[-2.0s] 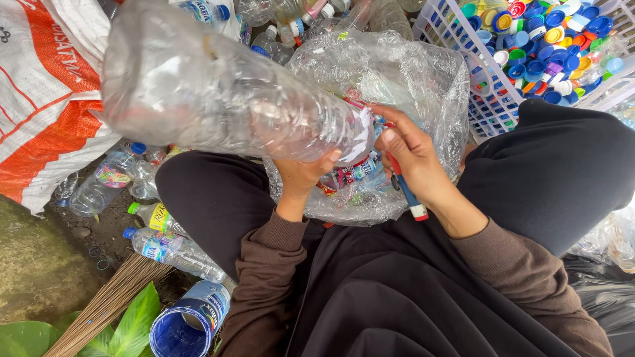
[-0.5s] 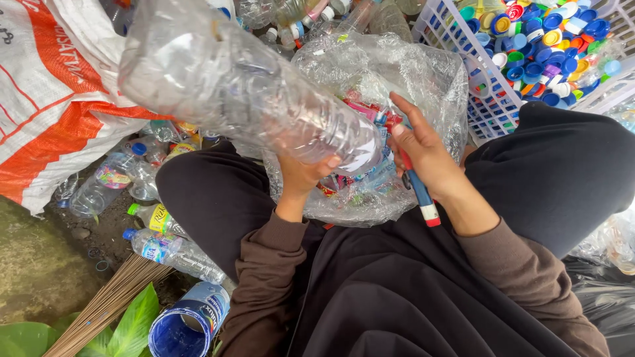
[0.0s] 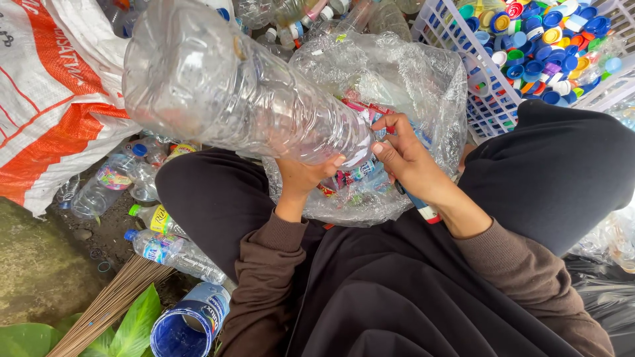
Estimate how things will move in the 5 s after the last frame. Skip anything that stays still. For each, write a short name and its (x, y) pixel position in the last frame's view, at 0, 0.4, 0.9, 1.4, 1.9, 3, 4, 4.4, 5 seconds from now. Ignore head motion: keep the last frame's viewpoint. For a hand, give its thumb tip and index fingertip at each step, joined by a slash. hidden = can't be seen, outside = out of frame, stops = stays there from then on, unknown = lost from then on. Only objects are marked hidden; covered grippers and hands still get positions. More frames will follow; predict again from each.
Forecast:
large clear plastic bottle: (253, 99) (247, 100) (242, 101) (250, 91) (274, 87) (273, 74) (252, 94) (257, 110) (246, 97)
red, white and blue utility knife: (409, 188) (406, 183) (406, 184) (422, 169) (415, 162) (414, 163) (396, 182) stops
left hand: (349, 163)/(300, 119) (348, 164)/(297, 117) (332, 158)/(276, 117) (339, 168)/(301, 126) (347, 171)/(315, 120) (336, 150)/(316, 112) (355, 148)/(303, 107) (354, 159)/(315, 124) (352, 150)/(307, 112)
right hand: (377, 143)/(377, 128) (374, 151)/(370, 123) (374, 146)/(358, 119) (387, 138)/(381, 115) (383, 145)/(378, 139) (368, 148)/(367, 115) (364, 153)/(362, 121) (369, 145)/(364, 123) (369, 151)/(363, 125)

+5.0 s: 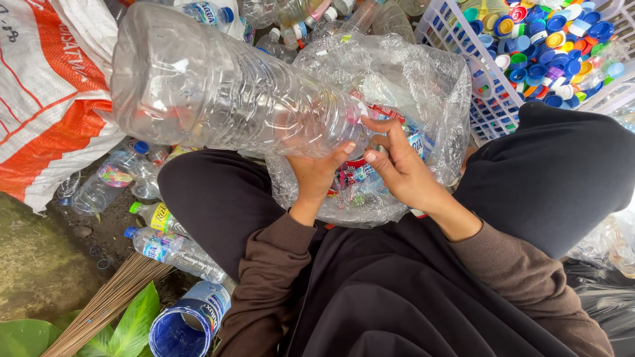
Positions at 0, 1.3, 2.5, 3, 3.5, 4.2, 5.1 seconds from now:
large clear plastic bottle: (248, 97) (267, 66) (260, 69) (258, 68) (249, 68) (264, 68) (281, 67)
red, white and blue utility knife: (400, 180) (406, 177) (406, 174) (408, 174) (405, 175) (416, 168) (419, 169)
left hand: (354, 150)/(309, 112) (331, 139)/(287, 102) (339, 142)/(286, 97) (340, 148)/(289, 99) (341, 148)/(288, 101) (328, 143)/(290, 97) (308, 140)/(301, 99)
right hand: (371, 151)/(365, 125) (368, 167)/(362, 124) (375, 161)/(363, 132) (373, 167)/(364, 140) (371, 164)/(363, 142) (395, 146)/(377, 120) (394, 152)/(378, 122)

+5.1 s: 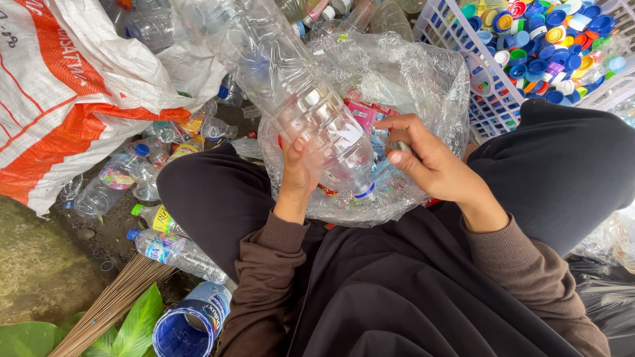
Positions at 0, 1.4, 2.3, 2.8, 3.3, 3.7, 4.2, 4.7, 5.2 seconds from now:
large clear plastic bottle: (278, 67) (311, 68) (290, 71) (286, 55) (277, 62) (290, 60) (301, 62) (291, 68) (282, 67)
red, white and blue utility knife: (416, 169) (407, 176) (416, 153) (406, 172) (407, 166) (414, 165) (413, 162) (426, 155) (423, 151)
left hand: (306, 140)/(299, 100) (310, 137)/(331, 118) (294, 146)/(311, 114) (315, 145)/(300, 91) (327, 151)/(300, 92) (330, 149)/(302, 98) (338, 146)/(308, 96) (292, 144)/(311, 111) (284, 142)/(306, 110)
right hand: (391, 152)/(374, 122) (379, 175)/(366, 152) (406, 130)/(393, 107) (375, 169)/(366, 132) (389, 143)/(377, 119) (369, 172)/(358, 133) (372, 159)/(359, 133) (378, 151)/(388, 123) (384, 144)/(377, 115)

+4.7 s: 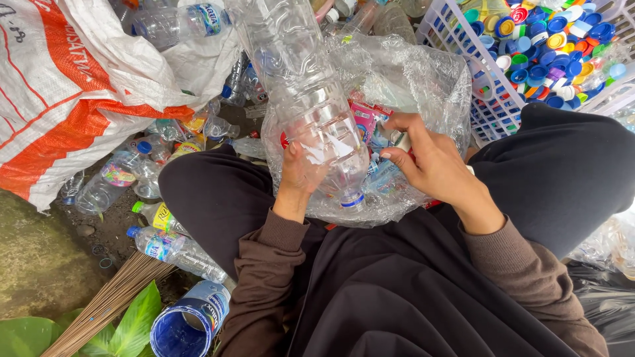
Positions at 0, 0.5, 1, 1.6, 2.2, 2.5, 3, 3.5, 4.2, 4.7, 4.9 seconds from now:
large clear plastic bottle: (295, 67) (285, 66) (279, 65) (290, 69) (292, 65) (283, 65) (286, 65) (285, 69) (294, 68) (282, 74) (280, 74)
red, white and blue utility knife: (429, 157) (426, 152) (427, 157) (423, 162) (417, 172) (415, 170) (412, 172) (423, 163) (413, 170) (426, 156) (417, 172)
left hand: (294, 144)/(314, 111) (286, 141)/(309, 110) (282, 134)/(305, 105) (292, 145)/(311, 115) (320, 149)/(313, 104) (323, 145)/(313, 102) (314, 142)/(310, 100) (315, 151)/(309, 104) (318, 146)/(315, 99) (303, 149)/(308, 123) (295, 155)/(307, 139)
right hand: (380, 151)/(391, 124) (387, 145)/(380, 115) (394, 142)/(382, 110) (380, 152)/(387, 134) (375, 168)/(365, 136) (378, 160)/(363, 138) (381, 167)/(368, 131) (401, 149)/(380, 125) (383, 156)/(363, 132) (406, 146)/(388, 118) (384, 168)/(367, 134)

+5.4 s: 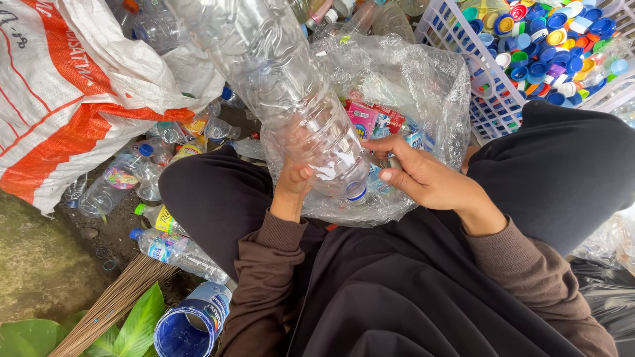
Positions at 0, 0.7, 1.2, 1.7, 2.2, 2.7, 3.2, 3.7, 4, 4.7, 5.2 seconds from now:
large clear plastic bottle: (275, 69) (330, 74) (336, 72) (338, 71) (334, 68) (332, 69) (334, 72) (340, 73) (333, 71) (314, 70) (321, 70)
red, white and blue utility knife: (413, 171) (414, 184) (417, 174) (419, 176) (417, 176) (419, 168) (419, 176) (423, 164) (454, 158) (418, 164) (416, 178)
left hand: (313, 176)/(304, 134) (296, 143)/(331, 131) (301, 137)/(338, 126) (301, 139)/(337, 125) (301, 131)/(343, 113) (302, 138)/(334, 117) (307, 145)/(339, 129) (312, 148)/(338, 133) (313, 150)/(336, 132) (314, 146)/(325, 108) (322, 145)/(320, 93)
right hand: (384, 169)/(364, 144) (388, 190)/(372, 150) (393, 172)/(372, 147) (380, 186)/(366, 163) (388, 172)/(364, 153) (397, 159)/(375, 140) (393, 181)/(376, 137) (402, 154)/(383, 133) (448, 122)/(435, 89) (396, 150)/(376, 125) (384, 180)/(374, 143)

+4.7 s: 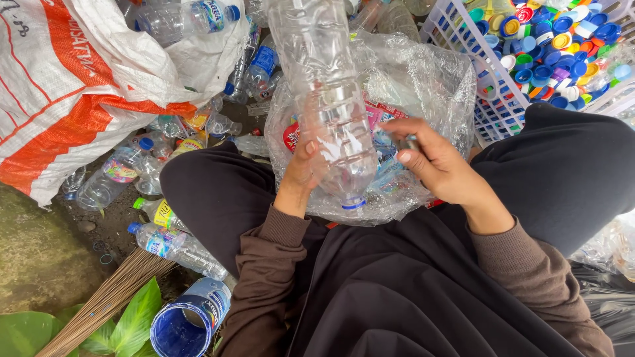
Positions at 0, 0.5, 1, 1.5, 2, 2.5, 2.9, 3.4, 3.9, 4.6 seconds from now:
large clear plastic bottle: (319, 65) (326, 66) (331, 67) (325, 64) (320, 63) (263, 57) (265, 58) (265, 60) (287, 63) (277, 68)
red, white and blue utility knife: (423, 164) (420, 177) (421, 168) (418, 176) (416, 173) (424, 154) (427, 159) (433, 164) (421, 160) (426, 169)
left hand: (318, 142)/(328, 105) (325, 142)/(325, 90) (330, 144)/(324, 89) (332, 145)/(312, 88) (336, 140)/(308, 87) (307, 115)/(258, 87) (310, 118)/(258, 86) (303, 118)/(266, 84) (271, 127)/(315, 104) (256, 130)/(306, 95)
right hand: (400, 149)/(382, 122) (387, 178)/(379, 141) (394, 161)/(376, 136) (385, 176)/(379, 139) (386, 176)/(388, 147) (396, 150)/(392, 117) (399, 145)/(385, 117) (401, 147)/(407, 97) (383, 159)/(390, 128) (375, 160)/(365, 134)

